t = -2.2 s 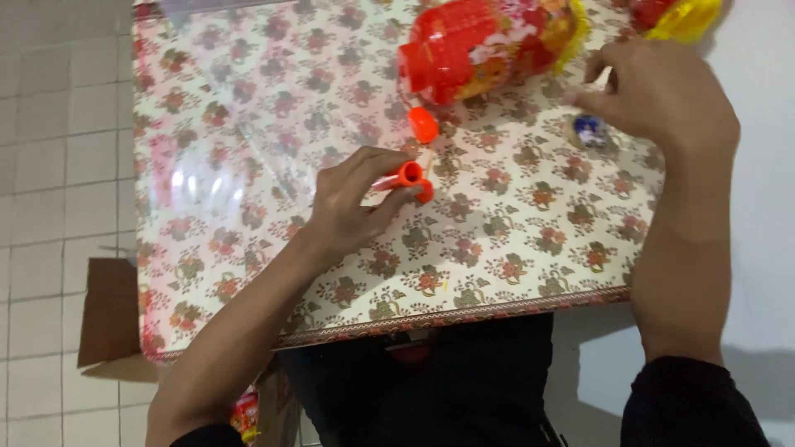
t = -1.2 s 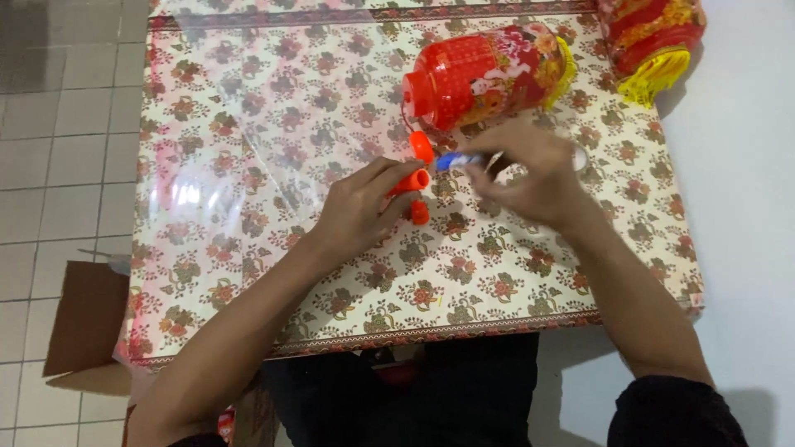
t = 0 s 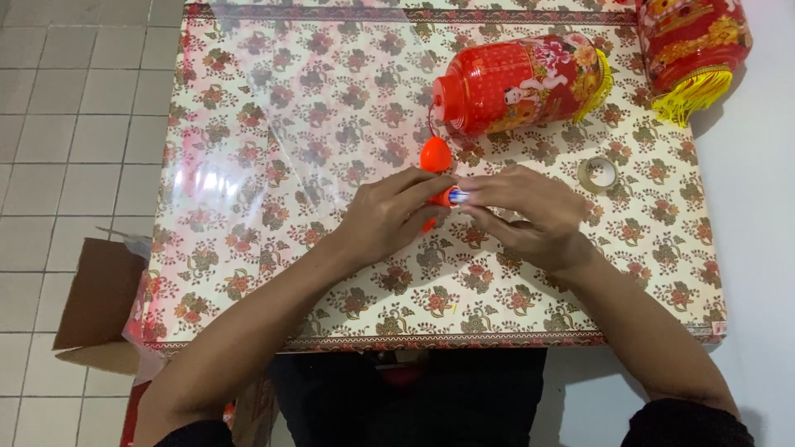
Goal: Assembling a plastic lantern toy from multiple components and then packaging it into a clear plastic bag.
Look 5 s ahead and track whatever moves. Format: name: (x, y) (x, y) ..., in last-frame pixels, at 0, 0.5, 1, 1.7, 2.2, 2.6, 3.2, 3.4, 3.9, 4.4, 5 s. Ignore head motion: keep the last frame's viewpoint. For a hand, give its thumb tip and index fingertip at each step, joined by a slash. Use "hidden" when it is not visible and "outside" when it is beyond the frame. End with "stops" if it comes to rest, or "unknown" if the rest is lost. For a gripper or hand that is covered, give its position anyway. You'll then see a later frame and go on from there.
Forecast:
orange tube lantern handle: (430, 196) (401, 172) (410, 189) (420, 193) (424, 182) (412, 181) (412, 183) (411, 184) (424, 181) (425, 182) (414, 186)
small orange handle cap: (429, 225) (421, 228) (452, 179) (450, 190) (454, 182) (454, 181) (454, 183) (455, 183) (459, 179) (457, 182) (456, 185)
left hand: (443, 205)/(456, 178) (416, 180)/(428, 157) (431, 198)/(432, 180) (429, 206)/(429, 181) (424, 194)/(423, 177) (414, 191)/(423, 168) (418, 195)/(419, 169) (428, 196)/(418, 173) (418, 185)/(426, 170) (422, 185)/(410, 191) (422, 201)/(416, 176)
right hand: (471, 211)/(468, 204) (433, 226)/(419, 227) (458, 191)/(448, 166) (452, 198)/(446, 181) (455, 192)/(450, 171) (455, 193)/(449, 171) (457, 191)/(451, 173) (458, 191)/(451, 173) (461, 186)/(454, 168) (459, 190)/(451, 169) (454, 190)/(455, 173)

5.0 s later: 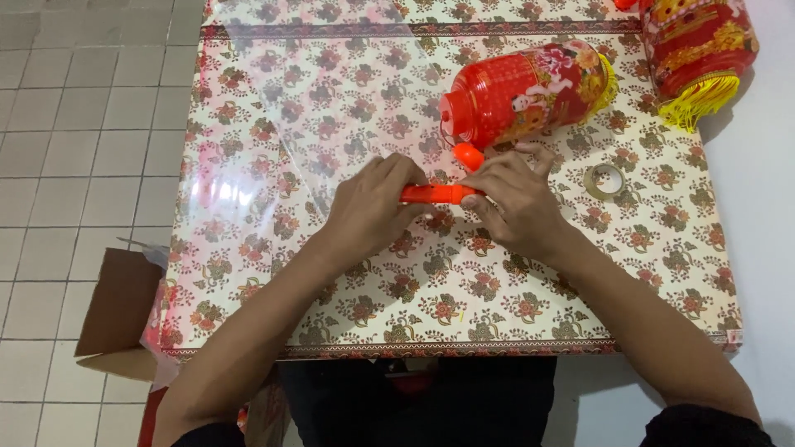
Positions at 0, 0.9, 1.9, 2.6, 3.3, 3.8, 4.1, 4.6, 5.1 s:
red plastic lantern with yellow tassel: (527, 96) (527, 96) (555, 64) (508, 91) (540, 85) (542, 120) stops
orange tube lantern handle: (420, 195) (434, 193) (396, 139) (364, 143) (409, 180) (437, 196) (440, 197) (424, 222) (430, 198)
small orange handle cap: (462, 194) (466, 190) (414, 112) (364, 116) (436, 173) (466, 195) (463, 196) (450, 218) (460, 199)
left hand: (428, 210)/(422, 186) (425, 206)/(422, 200) (391, 153)/(406, 133) (356, 133)/(380, 166) (413, 187)/(410, 171) (430, 204)/(438, 186) (440, 208)/(439, 189) (421, 211)/(436, 217) (434, 207)/(432, 187)
right hand: (460, 199)/(460, 182) (463, 199)/(463, 174) (533, 116)/(596, 54) (525, 147)/(548, 80) (526, 129)/(551, 66) (464, 199)/(461, 169) (457, 211)/(458, 179) (456, 219)/(459, 211) (459, 208)/(460, 187)

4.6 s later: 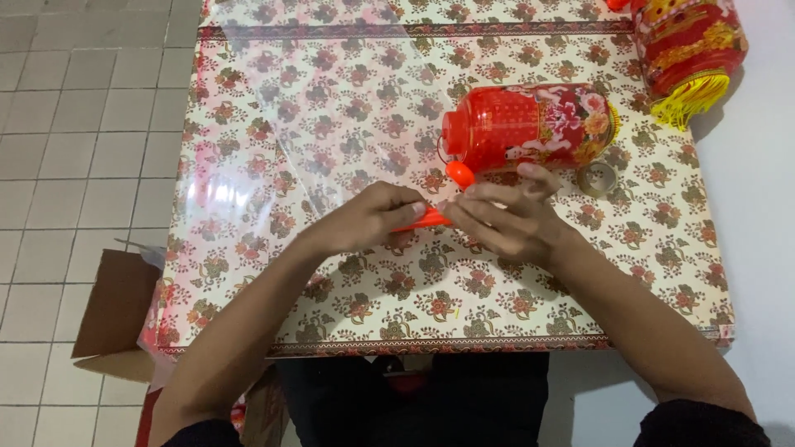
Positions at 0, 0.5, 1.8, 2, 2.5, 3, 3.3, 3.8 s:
orange tube lantern handle: (419, 220) (425, 196) (421, 207) (424, 204) (429, 194) (419, 206) (422, 207) (417, 182)
small orange handle cap: (445, 215) (459, 197) (458, 203) (459, 202) hidden hidden hidden (462, 243)
blue and white battery: hidden hidden hidden hidden (450, 188) (456, 183) (460, 180) (466, 174)
left hand: (416, 208)/(431, 215) (429, 205)/(427, 185) (442, 226)/(429, 196) (436, 218)/(427, 197) (429, 191)/(433, 190) (439, 211)/(437, 197) (439, 211)/(437, 198) (425, 181)/(425, 173)
right hand: (451, 216)/(454, 209) (454, 205)/(454, 184) (456, 201)/(461, 208) (458, 197)/(463, 206) (457, 196)/(466, 193) (448, 212)/(456, 198) (450, 212)/(458, 201) (479, 173)/(480, 163)

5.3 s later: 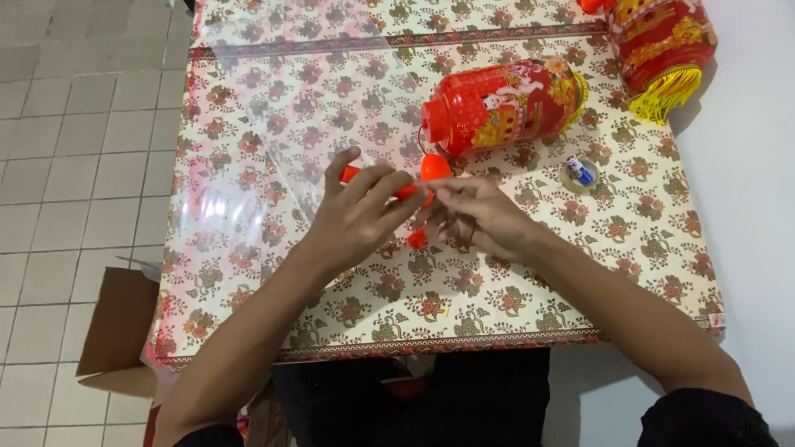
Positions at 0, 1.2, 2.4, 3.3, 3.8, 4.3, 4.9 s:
orange tube lantern handle: (379, 184) (399, 173) (409, 190) (411, 203) (414, 201) (408, 199) (403, 199)
small orange handle cap: (417, 238) (417, 238) (434, 196) (422, 207) (411, 206) (414, 202) (416, 202)
left hand: (410, 191)/(413, 198) (400, 182)/(395, 171) (410, 200)/(413, 183) (415, 215)/(416, 194) (417, 209)/(412, 194) (417, 212)/(411, 199) (419, 213)/(406, 198)
right hand: (441, 193)/(423, 189) (579, 148)/(614, 155) (438, 208)/(432, 186) (437, 211)/(439, 196) (432, 209)/(431, 189) (438, 205)/(436, 186) (437, 202)/(436, 184)

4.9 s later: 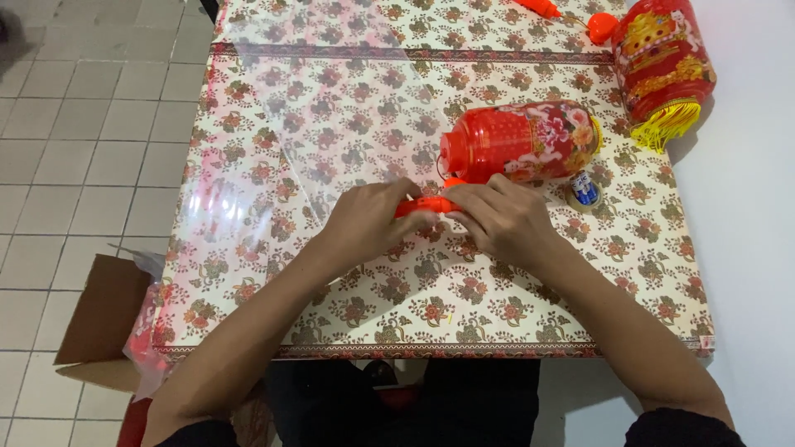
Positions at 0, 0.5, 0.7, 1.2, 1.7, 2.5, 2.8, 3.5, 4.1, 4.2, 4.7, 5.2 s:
red plastic lantern with yellow tassel: (520, 143) (520, 143) (520, 143) (520, 143) (512, 123) (523, 133) (503, 143) (456, 189) (472, 167) (485, 164) (501, 150) (502, 142)
orange tube lantern handle: (416, 206) (428, 206) (417, 206) (425, 212) (448, 222) (454, 258) (445, 225) (442, 206) (445, 177) (458, 164) (489, 142) (510, 118)
small orange handle cap: (447, 205) (450, 205) (447, 209) (454, 210) (474, 207) (469, 279) (473, 247) (477, 211) (494, 191) (505, 177) (537, 157) (555, 140)
clear plastic bag: (333, 130) (333, 130) (333, 130) (333, 130) (333, 130) (333, 130) (333, 130) (333, 130) (333, 130) (338, 126) (334, 119) (342, 104)
left hand: (431, 221)/(418, 206) (427, 210)/(416, 214) (426, 219)/(421, 199) (431, 225)/(423, 205) (452, 238)/(449, 218) (443, 272)/(471, 254) (437, 230)/(452, 210) (442, 213)/(429, 192) (414, 203)/(380, 155) (399, 233)/(372, 181) (375, 221)/(376, 180) (365, 174)/(368, 161)
right hand: (449, 212)/(449, 195) (451, 213)/(450, 196) (450, 216)/(451, 200) (450, 219)/(450, 200) (511, 146)/(549, 87) (536, 130)/(555, 89) (532, 161)/(539, 102) (458, 251)/(448, 185) (470, 201)/(455, 155) (478, 189)/(467, 141) (516, 163)/(506, 124) (533, 147)/(530, 103)

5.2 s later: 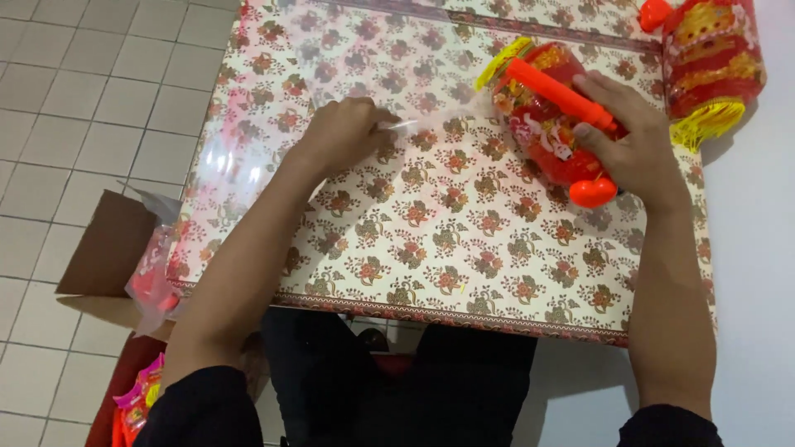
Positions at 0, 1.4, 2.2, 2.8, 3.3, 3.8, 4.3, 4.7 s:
red plastic lantern with yellow tassel: (549, 114) (487, 140) (452, 154) (413, 121) (410, 118) (408, 95) (411, 96) (420, 99)
orange tube lantern handle: (555, 93) (471, 151) (449, 201) (438, 220) (452, 220) (439, 195) (405, 176) (400, 144)
small orange handle cap: (602, 119) (519, 176) hidden hidden hidden hidden hidden hidden
clear plastic bag: (379, 60) (373, 49) (370, 93) (362, 93) (390, 117) (389, 110) (390, 110) (410, 112)
left hand: (394, 137)/(397, 124) (423, 107)/(427, 96) (454, 152)/(462, 134) (471, 179)/(483, 175) (486, 227)/(504, 213) (471, 184)/(470, 134) (440, 211)/(461, 180) (465, 205)/(480, 201)
right hand: (575, 126)/(579, 80) (487, 183)/(489, 136) (456, 217)/(461, 172) (468, 192)/(499, 148) (474, 173)/(499, 163) (517, 215)/(518, 175) (488, 211)/(498, 174) (463, 206)/(478, 199)

